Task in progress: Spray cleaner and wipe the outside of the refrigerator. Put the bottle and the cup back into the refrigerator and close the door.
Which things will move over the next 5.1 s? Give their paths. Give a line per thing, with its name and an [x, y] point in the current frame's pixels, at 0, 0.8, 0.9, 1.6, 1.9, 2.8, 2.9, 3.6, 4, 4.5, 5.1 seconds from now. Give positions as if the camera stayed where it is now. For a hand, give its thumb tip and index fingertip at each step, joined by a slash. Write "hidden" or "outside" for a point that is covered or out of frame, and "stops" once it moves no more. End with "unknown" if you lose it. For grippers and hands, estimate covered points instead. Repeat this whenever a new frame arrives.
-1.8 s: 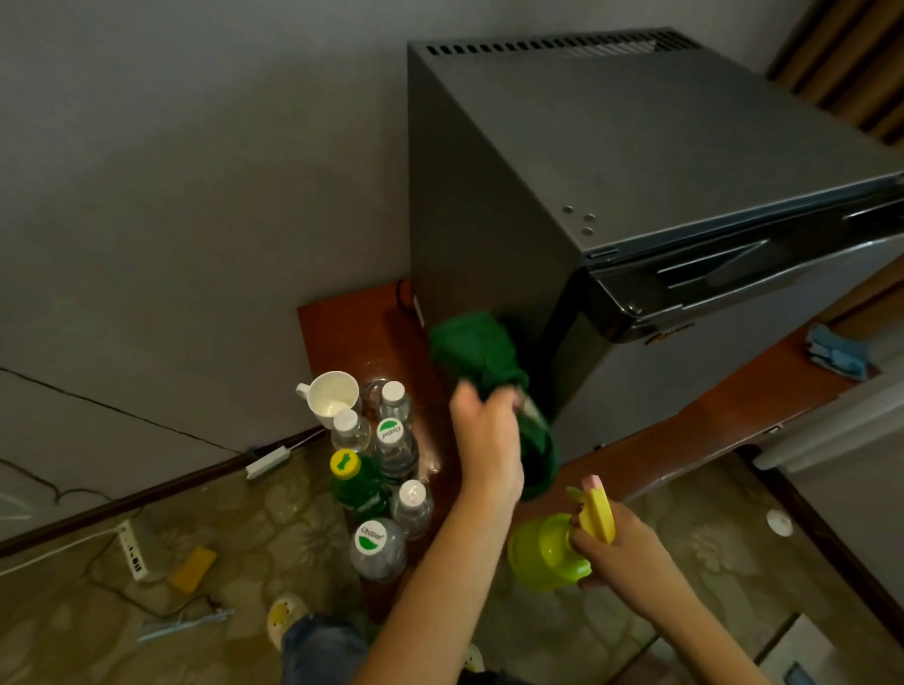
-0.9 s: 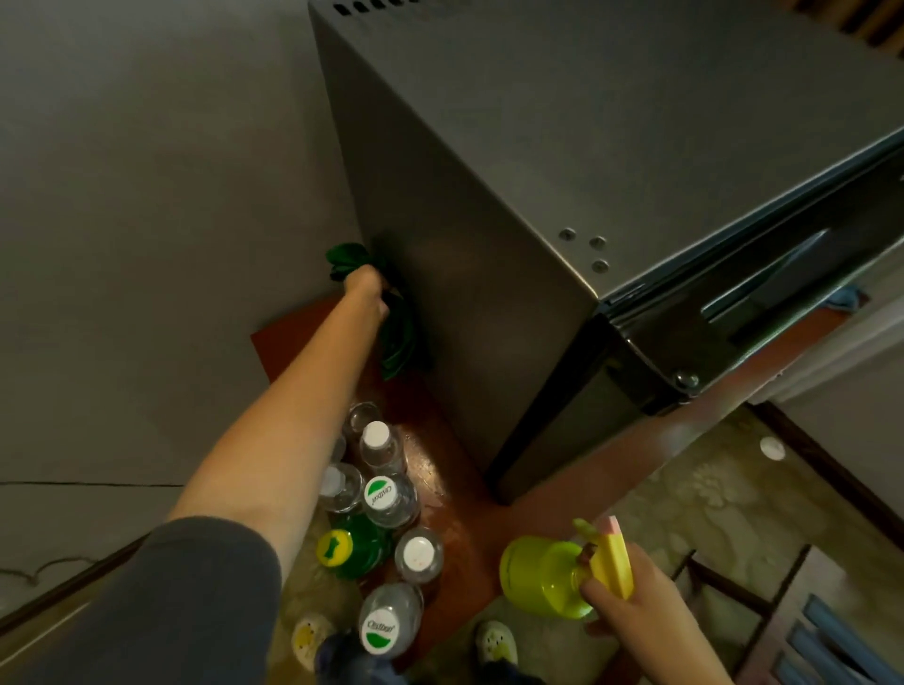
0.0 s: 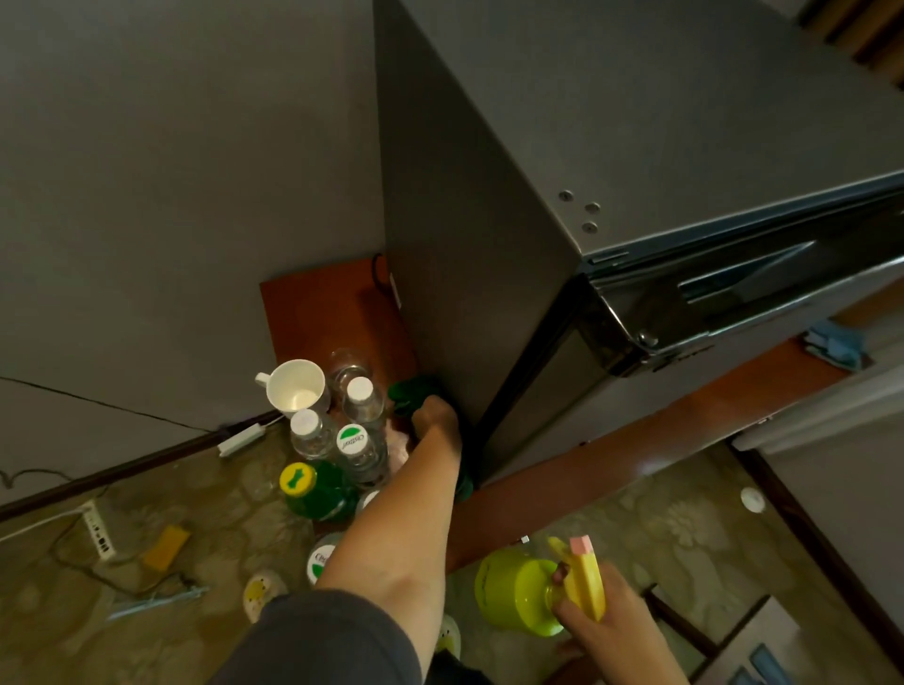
green cleaning cloth: [428, 407] [491, 446] [501, 421] [483, 459] [517, 395] [720, 495] [749, 471] [741, 390] [715, 370] [724, 372] [716, 365]
yellow-green spray bottle: [528, 588] [582, 595] [575, 599] [563, 594] [571, 588] [782, 476] [819, 450] [862, 340] [813, 338] [818, 332] outside
left hand: [432, 431]/[433, 422] [502, 455]/[505, 436] [513, 443]/[515, 428] [495, 471]/[505, 458] [545, 422]/[564, 402] [729, 481]/[737, 457] [752, 458]/[757, 437] [753, 376]/[742, 368] [714, 354]/[715, 348] [742, 343]/[708, 334] outside
right hand: [555, 613]/[554, 580] [602, 588]/[601, 568] [592, 586]/[590, 566] [579, 582]/[573, 552] [583, 578]/[575, 542] [792, 466]/[787, 458] [823, 442]/[822, 441] [863, 331]/[857, 324] [816, 328]/[808, 319] [823, 325]/[808, 309] outside

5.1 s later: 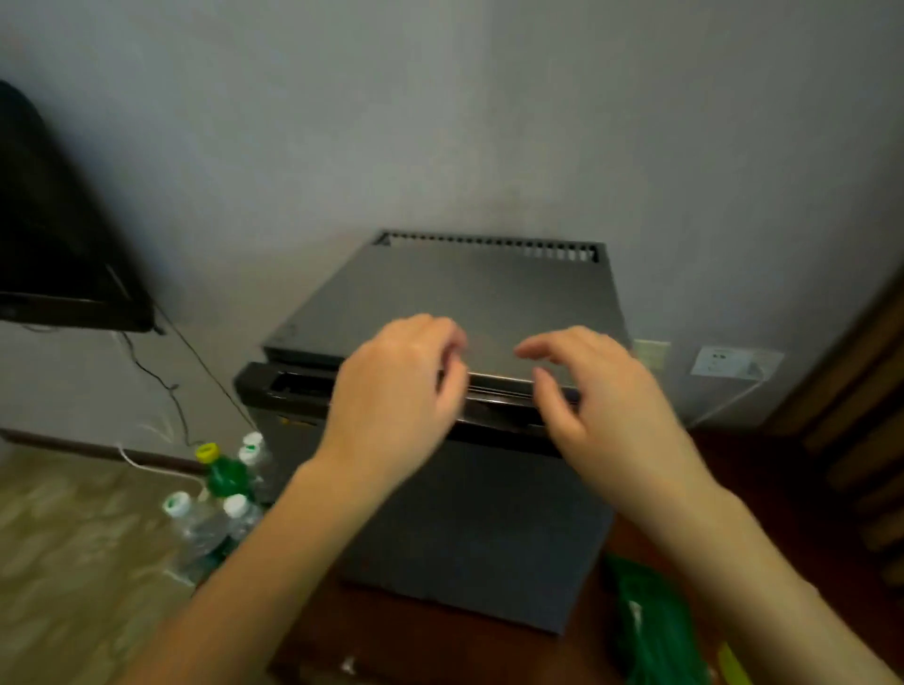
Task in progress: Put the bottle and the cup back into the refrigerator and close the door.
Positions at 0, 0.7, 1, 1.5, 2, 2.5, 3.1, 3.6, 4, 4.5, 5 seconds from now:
mini refrigerator door: [459, 516] [472, 506] [449, 523] [405, 609] outside outside outside outside outside [555, 662] [555, 662]
left hand: [455, 354]/[462, 351] [208, 375]/[227, 360] [194, 390]/[216, 368] [210, 471]/[226, 453] [228, 535]/[252, 525] [405, 643]/[430, 632] [399, 642]/[418, 632] [406, 603]/[416, 592] [338, 672]/[352, 657] [272, 666]/[279, 655] [216, 582]/[170, 557]
right hand: [536, 374]/[518, 356] [230, 362]/[263, 373] [201, 388]/[233, 397] [123, 513]/[142, 525] outside outside outside/[568, 662] outside/[586, 669] outside/[613, 684] [309, 667]/[308, 633] [241, 586]/[251, 546]

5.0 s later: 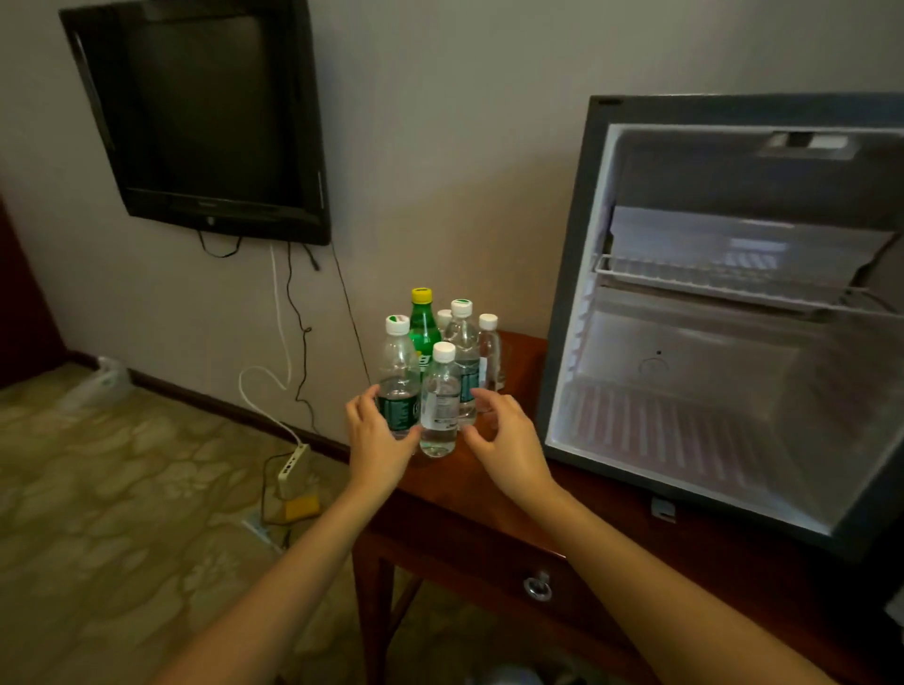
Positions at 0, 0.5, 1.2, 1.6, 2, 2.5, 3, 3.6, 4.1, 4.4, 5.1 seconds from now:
green-label water bottle: [400, 381] [397, 387] [552, 374] [623, 370] [625, 351] [620, 337] stops
small clear water bottle: [441, 401] [440, 399] [613, 380] [694, 401] [672, 382] [668, 364] [665, 358] stops
green Sprite bottle: [424, 332] [424, 332] [424, 332] [424, 332] [424, 332] [424, 332] [424, 332] [424, 332] [424, 332] [424, 332] [421, 354]
left hand: [421, 425]/[377, 387] [418, 413]/[382, 390] [575, 414]/[533, 367] [646, 407]/[606, 375] [638, 386]/[610, 361] [632, 369]/[600, 346] [630, 368]/[599, 346] [628, 404]/[613, 373] [476, 430]/[475, 425] [408, 424]/[401, 415] [438, 378]/[410, 366]
right hand: [462, 424]/[472, 387] [417, 422]/[451, 391] [575, 409]/[619, 364] [655, 421]/[702, 397] [639, 406]/[674, 385] [639, 388]/[677, 365] [640, 384]/[678, 366] [657, 400]/[674, 369] [546, 434]/[538, 417] [485, 422]/[476, 402] [440, 380]/[476, 363]

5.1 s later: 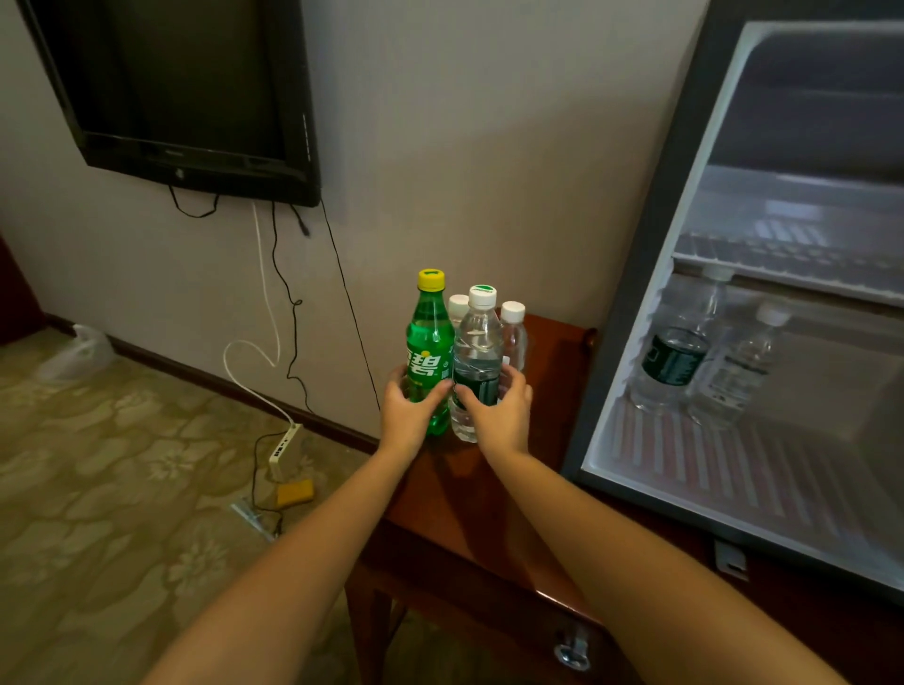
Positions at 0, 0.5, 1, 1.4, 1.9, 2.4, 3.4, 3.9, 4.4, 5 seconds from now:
green Sprite bottle: [429, 353] [428, 366] [680, 466] [821, 445] [827, 400] [812, 384] [810, 367] stops
green-label water bottle: [477, 363] [481, 373] [785, 483] outside [900, 434] [880, 403] [872, 392] stops
small clear water bottle: [458, 309] [458, 309] [458, 309] [458, 309] [458, 309] [458, 309] [458, 309] [458, 309] [458, 309] [458, 352]
left hand: [450, 384]/[415, 365] [452, 399]/[419, 375] [721, 530]/[651, 460] [850, 493]/[778, 444] [843, 448]/[780, 413] [800, 450]/[761, 405] [751, 436]/[753, 421] [650, 460]/[643, 447] [453, 439]/[429, 409] [474, 360]/[436, 342]
right hand: [453, 387]/[498, 364] [453, 407]/[498, 373] [735, 535]/[797, 476] [864, 528]/outside [842, 473]/outside [829, 435]/outside [837, 428]/[891, 421] [700, 500]/[682, 465] [525, 475]/[511, 441] [500, 408]/[507, 384]

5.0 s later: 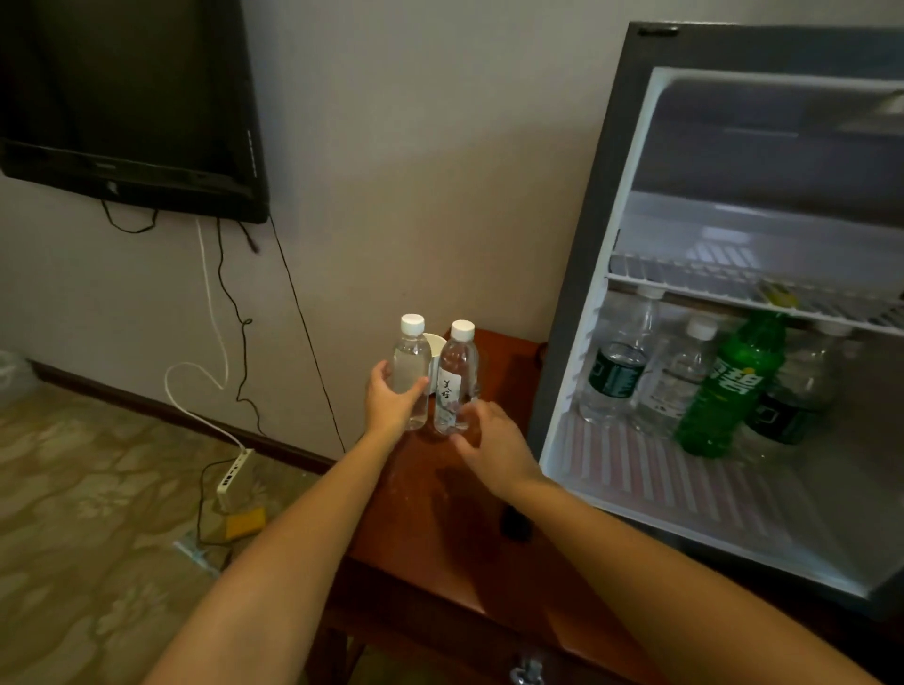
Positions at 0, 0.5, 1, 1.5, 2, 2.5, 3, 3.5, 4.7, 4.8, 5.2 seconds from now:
small clear water bottle: [410, 371] [409, 371] [394, 387] [495, 480] [641, 442] [619, 403] stops
small white-label water bottle: [455, 379] [456, 374] [453, 388] [599, 470] [729, 465] [682, 423] [667, 407] [674, 412] stops
left hand: [426, 380]/[388, 362] [423, 381]/[395, 362] [412, 398]/[378, 376] [521, 502]/[479, 453] [672, 462]/[612, 413] [642, 420]/[602, 387] [636, 412]/[601, 382] [642, 458]/[611, 417] [408, 419]/[385, 381] [414, 402]/[383, 366] [440, 373]/[391, 339]
right hand: [451, 428]/[458, 403] [436, 391]/[473, 370] [428, 409]/[468, 381] [572, 499]/[624, 452] [696, 488]/[738, 459] [654, 444]/[692, 421] [642, 429]/[690, 411] [660, 441]/[695, 414] [445, 417]/[443, 398] [445, 410]/[443, 393] [445, 389]/[461, 372]

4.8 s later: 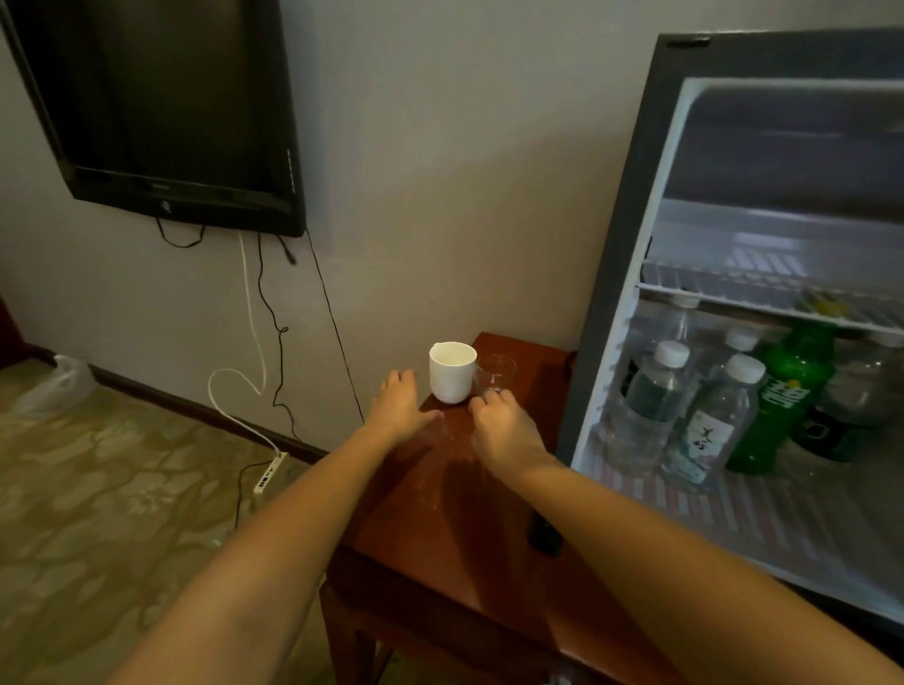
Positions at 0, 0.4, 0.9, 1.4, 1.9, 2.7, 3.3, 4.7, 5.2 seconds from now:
white mug: [452, 371] [452, 368] [452, 367] [431, 364] [439, 370] [861, 252] [789, 238] [815, 239] outside
clear drinking glass: [496, 376] [496, 376] [495, 376] [490, 376] [561, 405] outside outside outside outside
left hand: [442, 411]/[413, 374] [469, 382]/[420, 348] [466, 381]/[433, 354] [449, 373]/[406, 350] [475, 389]/[398, 335] [901, 290]/[777, 205] [832, 247]/[735, 209] [807, 289]/[731, 209] outside
right hand: [473, 419]/[471, 402] [473, 398]/[490, 382] [469, 385]/[522, 369] [464, 386]/[512, 368] [517, 411]/[600, 370] outside outside [876, 275]/outside outside

